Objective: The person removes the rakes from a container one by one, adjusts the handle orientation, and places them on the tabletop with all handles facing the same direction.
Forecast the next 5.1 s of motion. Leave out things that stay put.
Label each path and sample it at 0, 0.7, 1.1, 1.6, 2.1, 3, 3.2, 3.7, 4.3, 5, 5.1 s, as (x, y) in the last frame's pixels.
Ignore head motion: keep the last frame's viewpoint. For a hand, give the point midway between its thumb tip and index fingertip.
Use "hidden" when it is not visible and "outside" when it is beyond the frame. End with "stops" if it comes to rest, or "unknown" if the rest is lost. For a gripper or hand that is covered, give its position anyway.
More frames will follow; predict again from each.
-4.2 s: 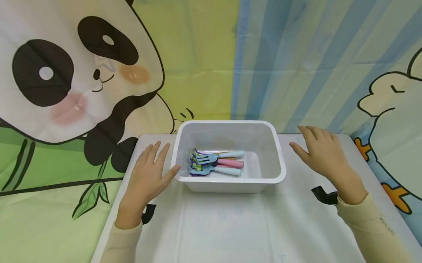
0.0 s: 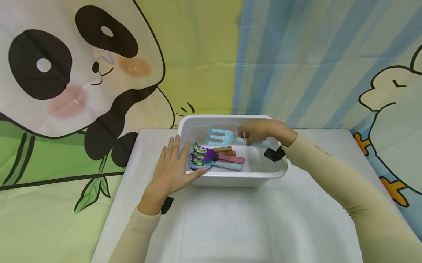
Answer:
light blue hand rake: (239, 140) (274, 130) (297, 128) (303, 136) (297, 146) (292, 149) stops
right hand: (244, 143) (277, 135) (297, 133) (302, 141) (297, 151) (291, 154) (291, 154) (297, 140) (278, 121) (238, 130) (233, 133)

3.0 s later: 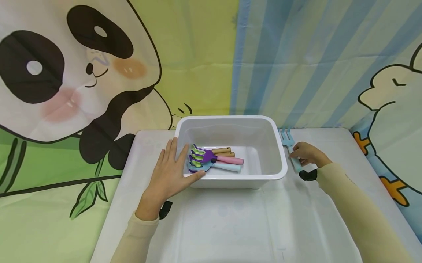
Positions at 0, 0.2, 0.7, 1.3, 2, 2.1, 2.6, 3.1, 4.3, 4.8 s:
purple rake with pink handle: (217, 158) (217, 158) (217, 158) (217, 158) (217, 158) (217, 158) (217, 158) (217, 158) (218, 155) (220, 150)
right hand: (290, 154) (290, 154) (297, 140) (277, 122) (236, 131) (231, 134) (218, 145) (220, 157) (221, 160) (224, 154)

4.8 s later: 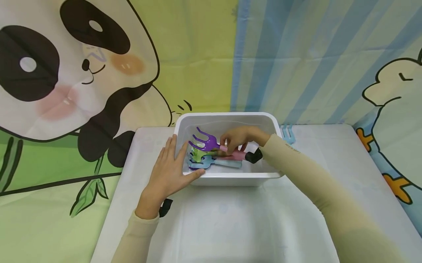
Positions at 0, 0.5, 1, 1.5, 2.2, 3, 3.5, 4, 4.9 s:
purple rake with pink handle: (220, 148) (236, 132) (269, 121) (305, 135) (312, 144) (309, 146) stops
right hand: (224, 152) (238, 139) (271, 129) (304, 141) (312, 150) (309, 152) (311, 141) (298, 128) (237, 129)

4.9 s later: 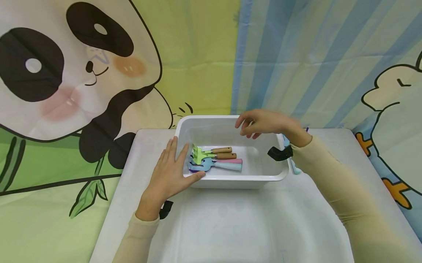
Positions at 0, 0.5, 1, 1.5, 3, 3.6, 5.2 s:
light blue hand rake: (216, 164) (216, 164) (216, 164) (215, 167) (228, 156) (251, 138) (328, 149)
right hand: (238, 131) (215, 144) (218, 161) (217, 170) (231, 159) (253, 143) (330, 153)

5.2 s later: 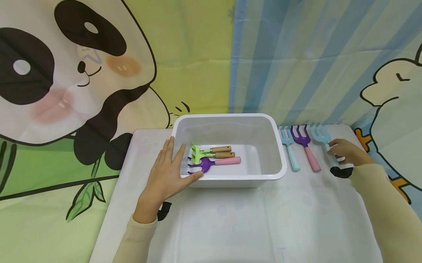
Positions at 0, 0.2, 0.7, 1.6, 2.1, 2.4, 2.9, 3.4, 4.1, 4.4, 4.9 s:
right hand: (329, 150) (328, 151) (328, 151) (311, 125) (272, 116) (246, 122) (217, 137) (214, 145) (219, 162) (218, 167) (217, 171)

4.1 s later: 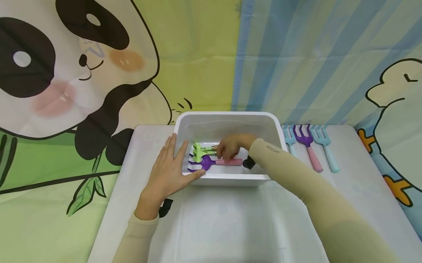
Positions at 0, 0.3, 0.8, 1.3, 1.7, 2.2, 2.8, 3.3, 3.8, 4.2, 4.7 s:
purple rake with pink handle: (216, 162) (215, 164) (216, 167) (216, 168) (218, 157) (229, 143) (257, 133) (290, 141) (321, 167) (316, 195) (312, 203)
right hand: (221, 161) (220, 165) (219, 170) (220, 170) (222, 161) (232, 149) (259, 140) (292, 149) (320, 174) (314, 200) (310, 209)

